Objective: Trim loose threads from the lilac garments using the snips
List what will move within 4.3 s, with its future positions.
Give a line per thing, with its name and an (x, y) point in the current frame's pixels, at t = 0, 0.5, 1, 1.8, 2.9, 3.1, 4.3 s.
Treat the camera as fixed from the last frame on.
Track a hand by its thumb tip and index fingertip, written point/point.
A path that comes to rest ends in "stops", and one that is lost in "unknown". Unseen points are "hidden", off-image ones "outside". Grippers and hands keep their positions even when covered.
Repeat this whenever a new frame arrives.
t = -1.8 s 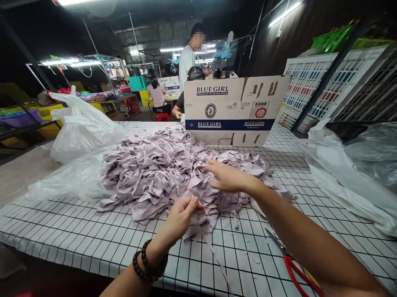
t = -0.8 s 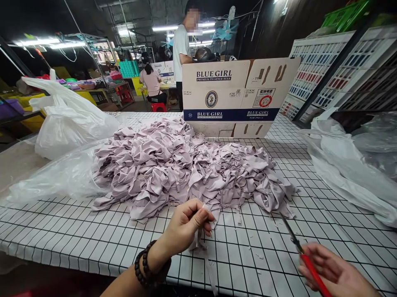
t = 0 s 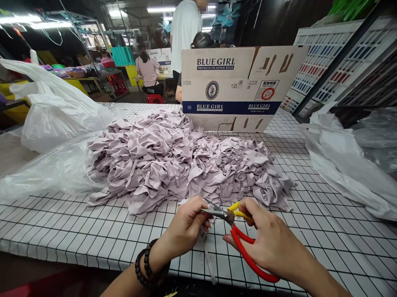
red and yellow handled snips: (239, 229) (239, 230) (237, 229) (236, 229) (271, 243) (276, 250) (276, 250)
lilac garment: (203, 224) (204, 226) (201, 227) (201, 227) (175, 221) (172, 225) (194, 228)
left hand: (210, 210)/(214, 221) (210, 211)/(213, 221) (208, 211)/(213, 221) (209, 211)/(214, 222) (144, 212)/(142, 221) (140, 217)/(138, 215) (206, 222)/(209, 228)
right hand: (234, 234)/(242, 221) (229, 230)/(243, 223) (227, 227)/(245, 223) (228, 226)/(246, 225) (273, 245)/(278, 243) (216, 249)/(220, 255) (210, 217)/(200, 214)

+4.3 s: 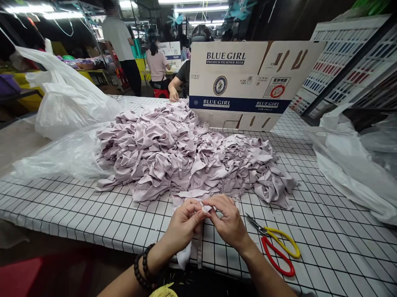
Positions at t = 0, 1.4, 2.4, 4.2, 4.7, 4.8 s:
red and yellow handled snips: (273, 242) hidden (237, 231) (240, 228) (292, 244) (304, 253)
lilac garment: (195, 216) (189, 212) (190, 214) (189, 214) (198, 219) (197, 226)
left hand: (207, 210)/(209, 217) (214, 205)/(214, 210) (212, 212)/(214, 220) (215, 211)/(214, 221) (210, 229)/(213, 244) (186, 209)/(188, 211)

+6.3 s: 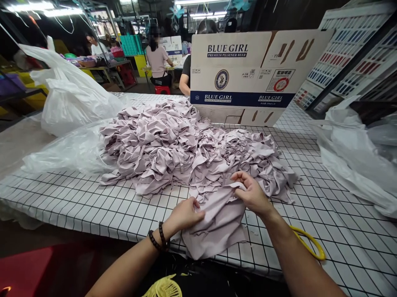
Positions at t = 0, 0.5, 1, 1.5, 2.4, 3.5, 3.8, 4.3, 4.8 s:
lilac garment: (216, 219) (224, 219) (211, 209) (205, 214) (212, 198) (202, 207) (205, 208) (204, 190) (178, 178)
left hand: (204, 213)/(199, 209) (209, 218)/(203, 223) (193, 206)/(187, 201) (193, 215)/(191, 204) (180, 195)/(177, 197) (176, 196)/(167, 192) (174, 197)/(172, 196) (200, 171)/(189, 163) (176, 166)/(177, 164)
right hand: (235, 191)/(232, 180) (238, 184)/(238, 176) (233, 205)/(230, 198) (220, 214)/(217, 204) (241, 191)/(246, 190) (229, 200)/(235, 198) (231, 200)/(240, 202) (219, 177)/(207, 167) (204, 190)/(207, 195)

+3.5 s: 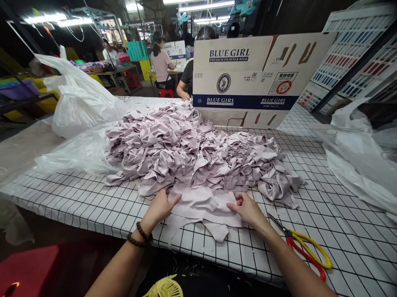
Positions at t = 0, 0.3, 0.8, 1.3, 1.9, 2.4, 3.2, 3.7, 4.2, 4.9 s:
lilac garment: (203, 210) (206, 211) (205, 193) (179, 180) (160, 130) hidden hidden hidden hidden hidden
lilac garment: hidden hidden hidden hidden hidden hidden hidden (237, 185) (214, 181) (213, 199)
left hand: (177, 198)/(169, 194) (175, 199)/(174, 198) (200, 174)/(190, 166) (177, 168)/(179, 166) (148, 175)/(156, 171) (155, 182)/(162, 187) (206, 171)/(206, 152) (226, 188)/(231, 170) (186, 178)/(188, 183) (198, 229)/(201, 216)
right hand: (231, 204)/(236, 202) (232, 203)/(241, 205) (218, 180)/(208, 170) (205, 192)/(208, 198) (155, 111)/(160, 114) (159, 129)/(167, 127) unknown

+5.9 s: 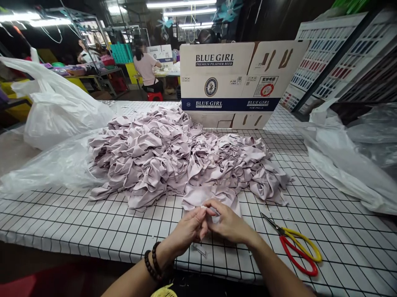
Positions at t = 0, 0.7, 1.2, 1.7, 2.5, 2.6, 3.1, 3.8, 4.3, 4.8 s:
red and yellow handled snips: (293, 243) (293, 243) (291, 247) (275, 240) (233, 224) (232, 225) (232, 226) (231, 226) (253, 228) (281, 226)
lilac garment: (211, 205) (214, 206) (224, 210) (220, 207) (209, 207) (209, 207) (210, 207) (209, 207) (213, 208) (206, 217)
left hand: (204, 208)/(213, 217) (210, 205)/(214, 218) (216, 206)/(221, 212) (211, 203)/(217, 213) (211, 207)/(210, 221) (211, 208)/(210, 221) (211, 210)/(210, 223) (209, 209)/(213, 221) (209, 213)/(215, 225) (188, 190)/(187, 191)
right hand: (209, 219)/(204, 210) (232, 212)/(226, 213) (296, 256)/(299, 253) (264, 247)/(268, 235) (224, 225)/(236, 221) (225, 225)/(236, 222) (227, 225)/(237, 224) (226, 224)/(242, 226) (242, 219)/(257, 227) (272, 220)/(277, 224)

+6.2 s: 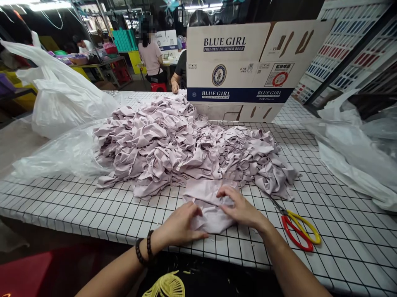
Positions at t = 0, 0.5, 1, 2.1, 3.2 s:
lilac garment: (211, 205) (225, 222) (233, 197) (216, 194) (223, 196)
left hand: (204, 229)/(202, 215) (219, 242)/(219, 206) (198, 197)/(201, 205) (200, 234)/(195, 217) (215, 202)/(216, 209)
right hand: (220, 206)/(215, 198) (254, 230)/(252, 228) (248, 136)/(249, 141) (251, 192)/(244, 190) (212, 201)/(205, 205)

